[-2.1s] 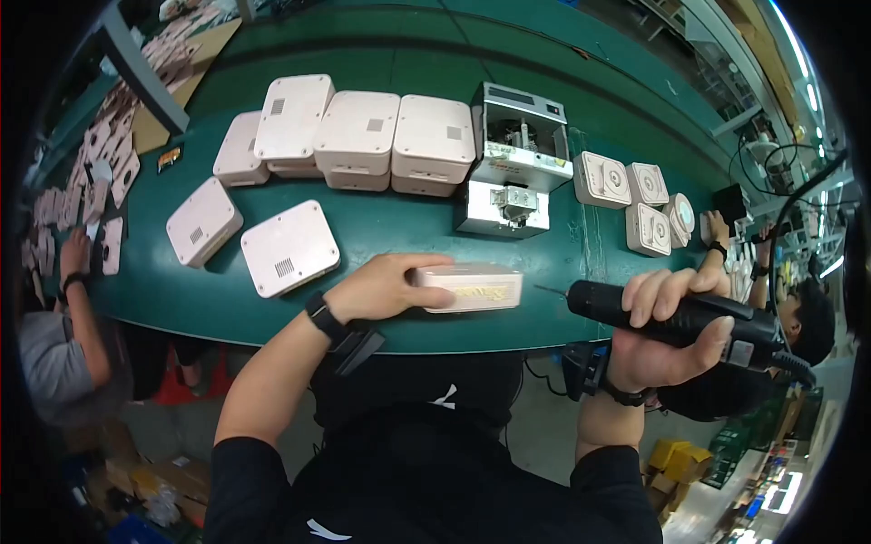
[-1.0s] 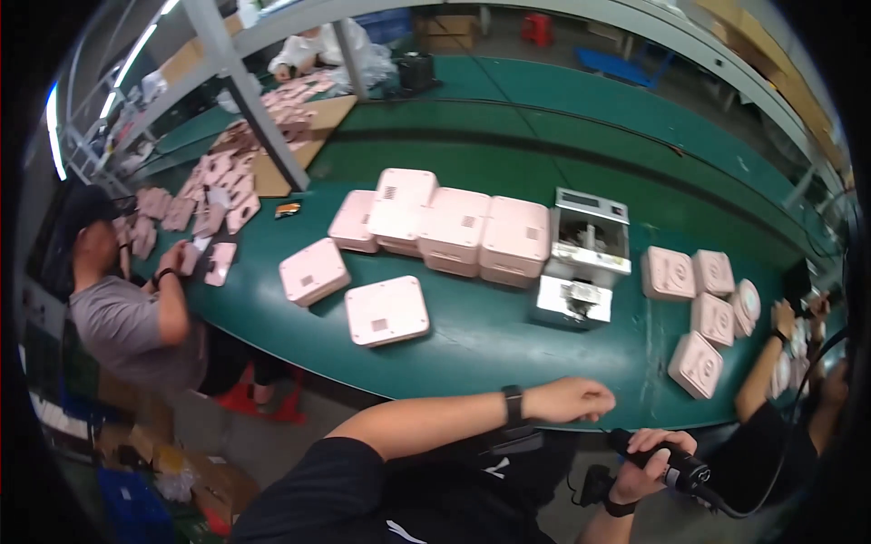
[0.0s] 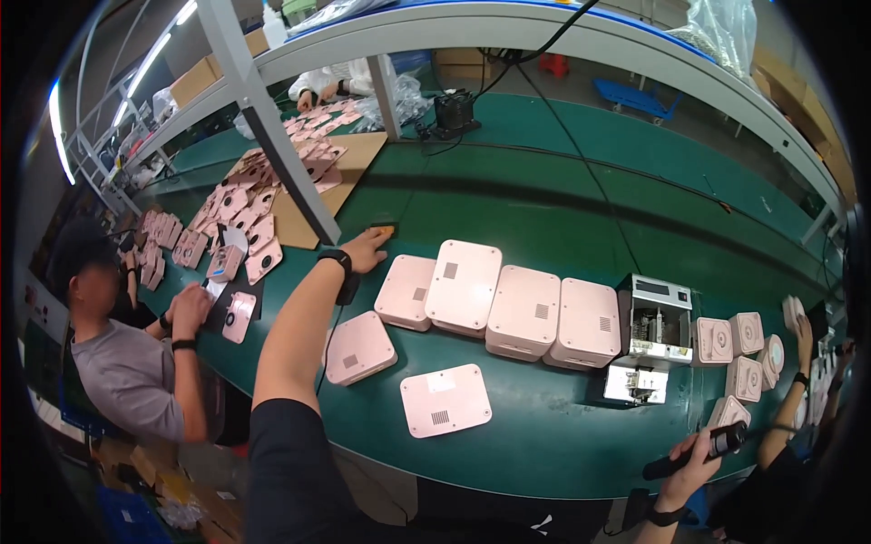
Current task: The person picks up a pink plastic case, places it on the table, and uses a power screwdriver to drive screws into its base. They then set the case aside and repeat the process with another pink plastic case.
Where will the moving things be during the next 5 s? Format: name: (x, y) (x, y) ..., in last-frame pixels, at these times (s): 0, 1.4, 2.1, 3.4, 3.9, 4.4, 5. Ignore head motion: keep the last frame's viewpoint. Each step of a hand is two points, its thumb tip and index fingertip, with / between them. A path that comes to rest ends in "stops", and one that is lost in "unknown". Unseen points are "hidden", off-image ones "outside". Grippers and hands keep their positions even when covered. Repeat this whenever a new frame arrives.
black power screwdriver: (695, 452) (703, 457) (732, 381) (709, 415) (708, 416) (729, 387) (702, 407)
pink plastic case: (445, 400) (533, 451) (588, 442) stops
small orange and black packet: (382, 230) (586, 292) stops
left hand: (382, 256)/(386, 231) (510, 490)/(542, 433) (570, 474)/(597, 412) (567, 471)/(595, 425) (568, 472)/(596, 426) (568, 472)/(595, 425) (570, 471)/(592, 409)
right hand: (709, 434)/(708, 429) (715, 438)/(712, 432) (745, 353)/(733, 347) (700, 410)/(699, 393) (698, 415)/(695, 397) (730, 367)/(726, 355) (702, 398)/(696, 380)

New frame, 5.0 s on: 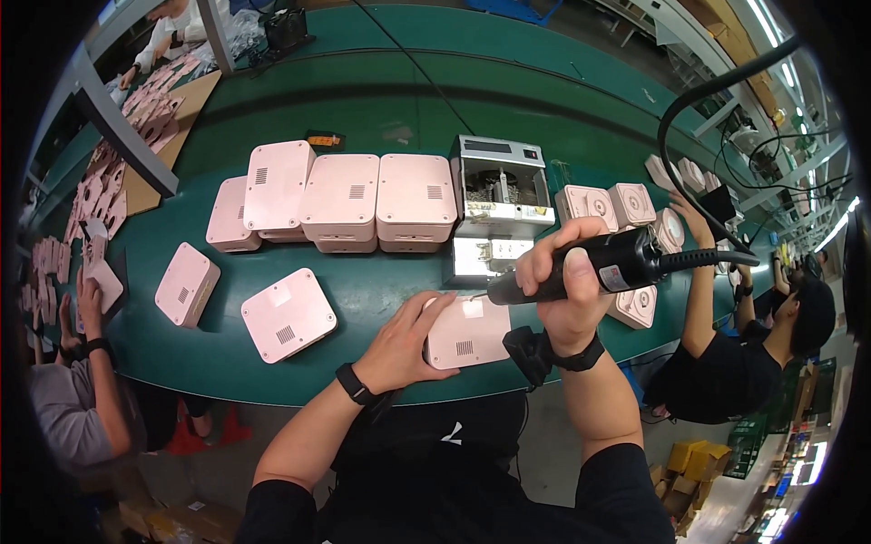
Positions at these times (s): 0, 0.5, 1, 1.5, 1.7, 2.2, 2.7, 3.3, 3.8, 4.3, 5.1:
black power screwdriver: (577, 268) (562, 275) (558, 264) (590, 235) (577, 274) (509, 284) (497, 288) (591, 234) (597, 327) (580, 321) (577, 339)
pink plastic case: (468, 332) (467, 332) (468, 332) (470, 328) (470, 325) (466, 329) (465, 332) (454, 319) stops
left hand: (454, 369)/(454, 294) (454, 369)/(454, 294) (453, 368)/(453, 294) (456, 369)/(436, 282) (457, 366)/(438, 282) (464, 362)/(442, 276) (461, 361)/(445, 275) (441, 359)/(448, 300) stops
right hand: (572, 256)/(560, 237) (545, 268)/(543, 248) (546, 251)/(541, 241) (598, 204)/(583, 198) (588, 249)/(566, 234) (485, 286)/(488, 254) (460, 288)/(472, 257) (602, 204)/(585, 196) (609, 325)/(592, 298) (586, 322)/(572, 296) (612, 338)/(578, 301)

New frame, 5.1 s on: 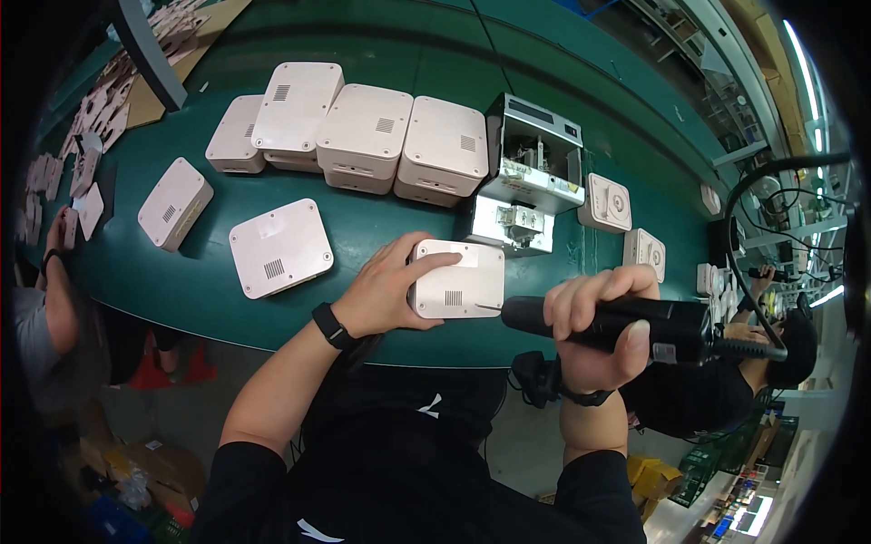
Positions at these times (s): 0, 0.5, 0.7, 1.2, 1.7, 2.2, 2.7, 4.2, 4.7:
black power screwdriver: (610, 324) (581, 327) (570, 333) (583, 329) (621, 249) (548, 345) (514, 365) (539, 354) (410, 307)
pink plastic case: (457, 280) (456, 280) (456, 278) (456, 280) (458, 283) (456, 282) (454, 282) (628, 285) (628, 285)
left hand: (433, 320)/(455, 258) (435, 319)/(457, 260) (437, 320)/(459, 262) (435, 321)/(458, 261) (436, 322)/(456, 262) (439, 323)/(459, 261) (439, 320)/(460, 262) (508, 397)/(511, 374) (417, 365)/(415, 349)
right hand: (649, 327)/(614, 285) (597, 337)/(577, 291) (582, 349)/(569, 303) (597, 346)/(582, 300) (645, 227)/(621, 211) (559, 376)/(541, 306) (465, 402)/(486, 330) (568, 362)/(562, 327) (586, 288)/(619, 278)

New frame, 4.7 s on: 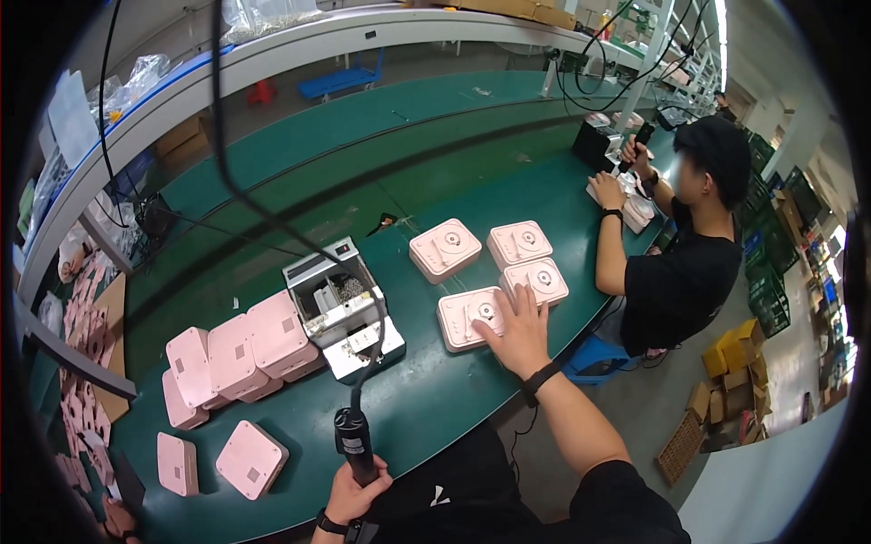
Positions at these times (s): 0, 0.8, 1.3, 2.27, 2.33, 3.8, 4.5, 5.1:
black power screwdriver: (355, 443) (356, 429) (411, 392) hidden hidden hidden (416, 320) (416, 320)
small orange and black packet: (382, 222) (405, 221) (421, 220) (355, 510) (339, 526) hidden hidden hidden
pink plastic case: (177, 464) (177, 464) (177, 464) (177, 464) (177, 464) (177, 464) (177, 464) (263, 457)
left hand: (390, 478)/(383, 468) (400, 461)/(396, 447) (443, 405)/(433, 398) (377, 462)/(383, 446) (355, 478)/(362, 462) outside outside (315, 478)/(272, 445)
right hand: (481, 324)/(504, 290) (388, 217)/(384, 200) (442, 199)/(445, 199) (363, 464)/(356, 443) (347, 488)/(337, 469) outside (401, 460)/(397, 450) (394, 457)/(407, 450)

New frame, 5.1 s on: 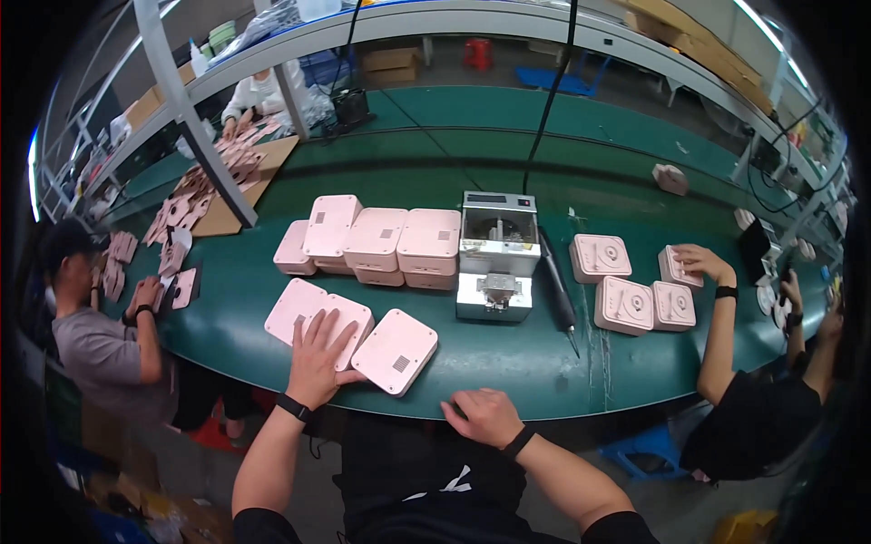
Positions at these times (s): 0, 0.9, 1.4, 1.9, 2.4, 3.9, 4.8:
black power screwdriver: (555, 286) (555, 286) (557, 283) (594, 269) (547, 235) (504, 278) (545, 230)
pink plastic case: (395, 351) (411, 352) (458, 367) (460, 359) (461, 360) (461, 360) (479, 363)
pink plastic case: (339, 330) (337, 303) stops
left hand: (368, 376)/(356, 326) (358, 358)/(341, 308) (424, 411)/(443, 364) (452, 407)/(452, 354) (451, 402)/(443, 349) (448, 398)/(450, 348) (457, 396)/(475, 348)
right hand: (449, 403)/(465, 405) (411, 400)/(422, 361) (553, 303)/(570, 286) (584, 255)/(588, 255) (580, 216)/(575, 210) (508, 281)/(519, 269) (566, 208)/(561, 206)

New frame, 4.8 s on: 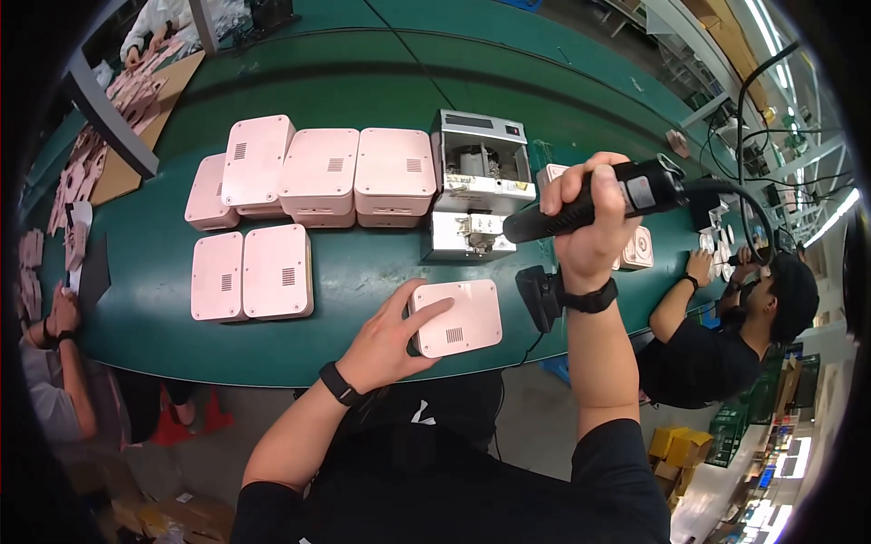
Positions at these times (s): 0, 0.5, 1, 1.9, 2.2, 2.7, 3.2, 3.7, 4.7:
black power screwdriver: (593, 203) (565, 261) (547, 247) (567, 246) (533, 267) (506, 296) (589, 237) (583, 303) (586, 289)
pink plastic case: (456, 317) (455, 319) (456, 318) (469, 313) (468, 313) (466, 315) (433, 314) stops
left hand: (435, 356)/(452, 302) (436, 356)/(449, 304) (435, 359)/(451, 304) (449, 349)/(465, 298) (449, 349)/(465, 299) (450, 350)/(465, 301) (415, 355)/(429, 300) (410, 355)/(424, 299) (413, 351)/(426, 294)
right hand: (603, 170)/(591, 162) (564, 243)/(555, 222) (544, 231)/(537, 217) (575, 216)/(565, 203) (537, 261)/(530, 232) (489, 298)/(501, 262) (595, 215)/(589, 197) (599, 282)/(587, 260) (591, 279)/(585, 253)

